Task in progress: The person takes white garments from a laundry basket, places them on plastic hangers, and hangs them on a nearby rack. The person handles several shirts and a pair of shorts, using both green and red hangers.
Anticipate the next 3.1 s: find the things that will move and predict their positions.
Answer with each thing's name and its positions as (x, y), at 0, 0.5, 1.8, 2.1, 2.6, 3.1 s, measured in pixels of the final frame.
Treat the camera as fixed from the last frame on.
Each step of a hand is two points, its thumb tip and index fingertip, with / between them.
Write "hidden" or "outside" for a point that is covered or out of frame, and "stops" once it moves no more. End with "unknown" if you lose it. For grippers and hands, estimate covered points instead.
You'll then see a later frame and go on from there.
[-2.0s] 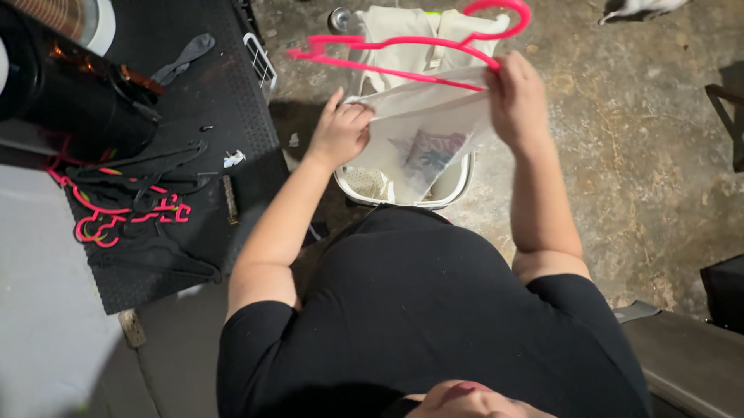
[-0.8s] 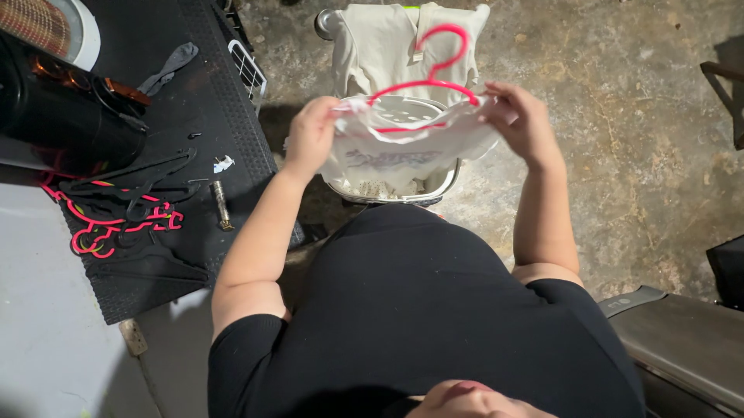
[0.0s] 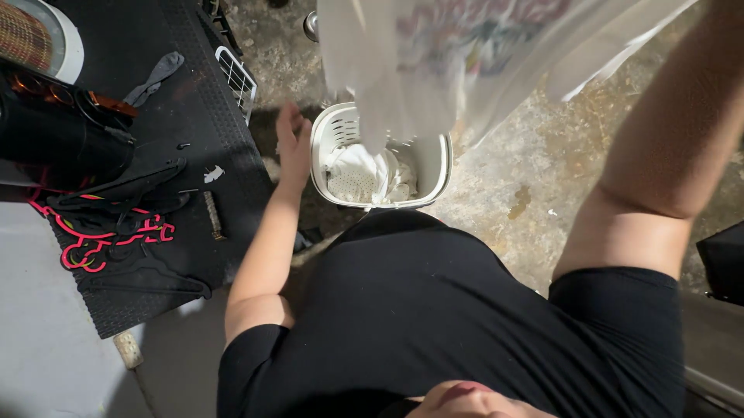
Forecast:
red plastic hanger: (429, 33) outside hidden hidden hidden hidden
white printed T-shirt: (416, 93) (425, 59) (385, 74) stops
white laundry basket: (381, 160) (381, 160) (368, 170) (379, 182) (402, 216) (364, 181)
white dotted shorts: (358, 174) (358, 174) (358, 174) (358, 174) (388, 189) (383, 210)
left hand: (309, 124)/(290, 101) (315, 156)/(311, 142) (322, 205)/(305, 187) (336, 207)/(326, 184) (348, 227)/(347, 204) (312, 204)/(308, 186)

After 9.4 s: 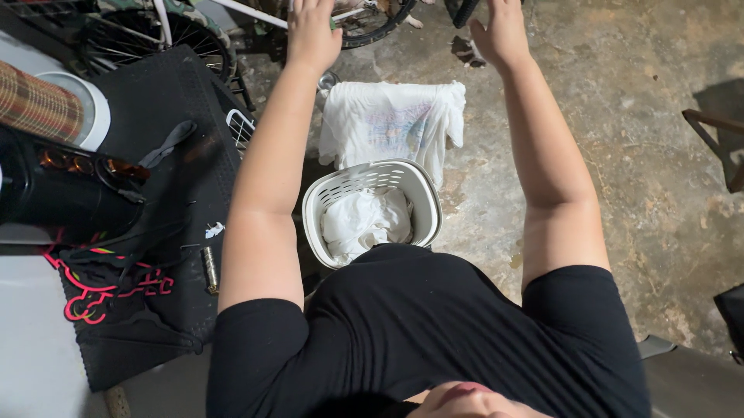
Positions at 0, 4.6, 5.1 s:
left hand: (338, 31)/outside (328, 78)/(325, 98) (325, 259)/(328, 256)

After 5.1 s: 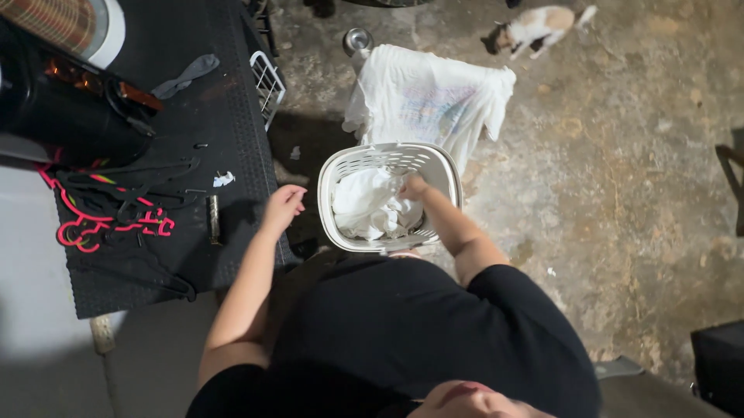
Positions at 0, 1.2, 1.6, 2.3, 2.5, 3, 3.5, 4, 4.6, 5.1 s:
white dotted shorts: (370, 203) (346, 221) (341, 177) (328, 219) (344, 164) (361, 164) (334, 178) (378, 151) (339, 180) (372, 188)
left hand: (300, 193)/(304, 192) (295, 213)/(301, 207) (346, 209)/(326, 161) (393, 243)/(371, 218) (399, 210)/(386, 169) (315, 106)/(344, 102) (355, 156)/(365, 122) (269, 92)/(300, 78) (338, 127)/(368, 125) (347, 125)/(355, 115)
right hand: (392, 198)/(397, 194) (361, 210)/(359, 208) (427, 150)/(408, 132) (430, 175)/(419, 103) (432, 171)/(438, 87) (460, 134)/(475, 81) (417, 169)/(410, 156) (577, 92)/(557, 86) (361, 196)/(352, 172) (427, 143)/(422, 122)

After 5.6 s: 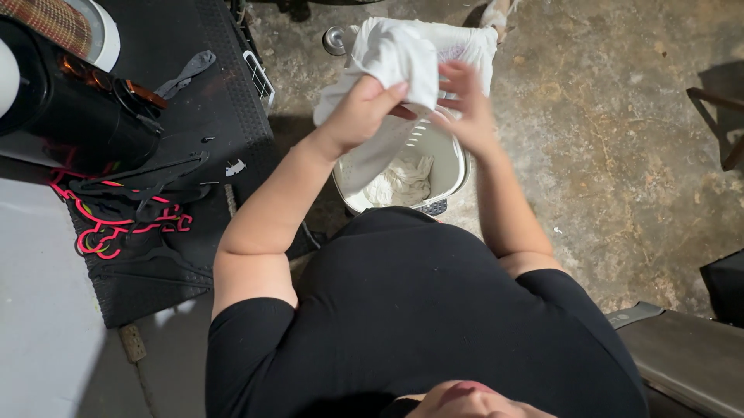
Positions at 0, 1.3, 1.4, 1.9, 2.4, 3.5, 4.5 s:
white dotted shorts: (384, 87) (434, 79) (422, 79) (394, 109) (345, 128) (416, 103) (414, 111)
left hand: (402, 86)/(420, 74) (305, 52)/(303, 55) (335, 76)/(322, 43) (398, 103)/(404, 73) (374, 106)/(384, 70) (387, 167)/(384, 124) (409, 130)/(397, 99)
right hand: (427, 119)/(444, 75) (632, 5)/outside (594, 17)/outside (423, 75)/(401, 50) (417, 133)/(414, 108) (488, 85)/(455, 65) (467, 90)/(464, 81)

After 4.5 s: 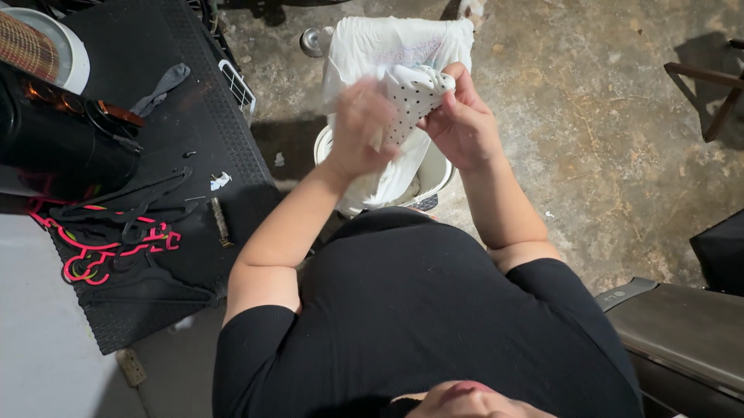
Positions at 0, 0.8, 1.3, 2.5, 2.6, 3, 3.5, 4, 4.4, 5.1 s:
white dotted shorts: (401, 116) (397, 93) (370, 113) (366, 94) (372, 86) (371, 119) (391, 118) (403, 137) (410, 103) (386, 122)
left hand: (398, 134)/(384, 105) (293, 54)/(303, 42) (262, 52)/(279, 43) (351, 59)/(361, 79) (316, 42)/(337, 62) (364, 73)/(372, 71) (373, 117)/(373, 109) (375, 117)/(363, 90) (284, 93)/(307, 71) (277, 135)/(281, 134)
right hand: (452, 93)/(448, 83) (449, 103)/(466, 79) (463, 143)/(464, 128) (407, 144)/(401, 138) (424, 132)/(418, 125) (416, 111)/(423, 90) (404, 89)/(387, 71) (463, 110)/(455, 123) (521, 45)/(522, 37) (495, 104)/(490, 102)

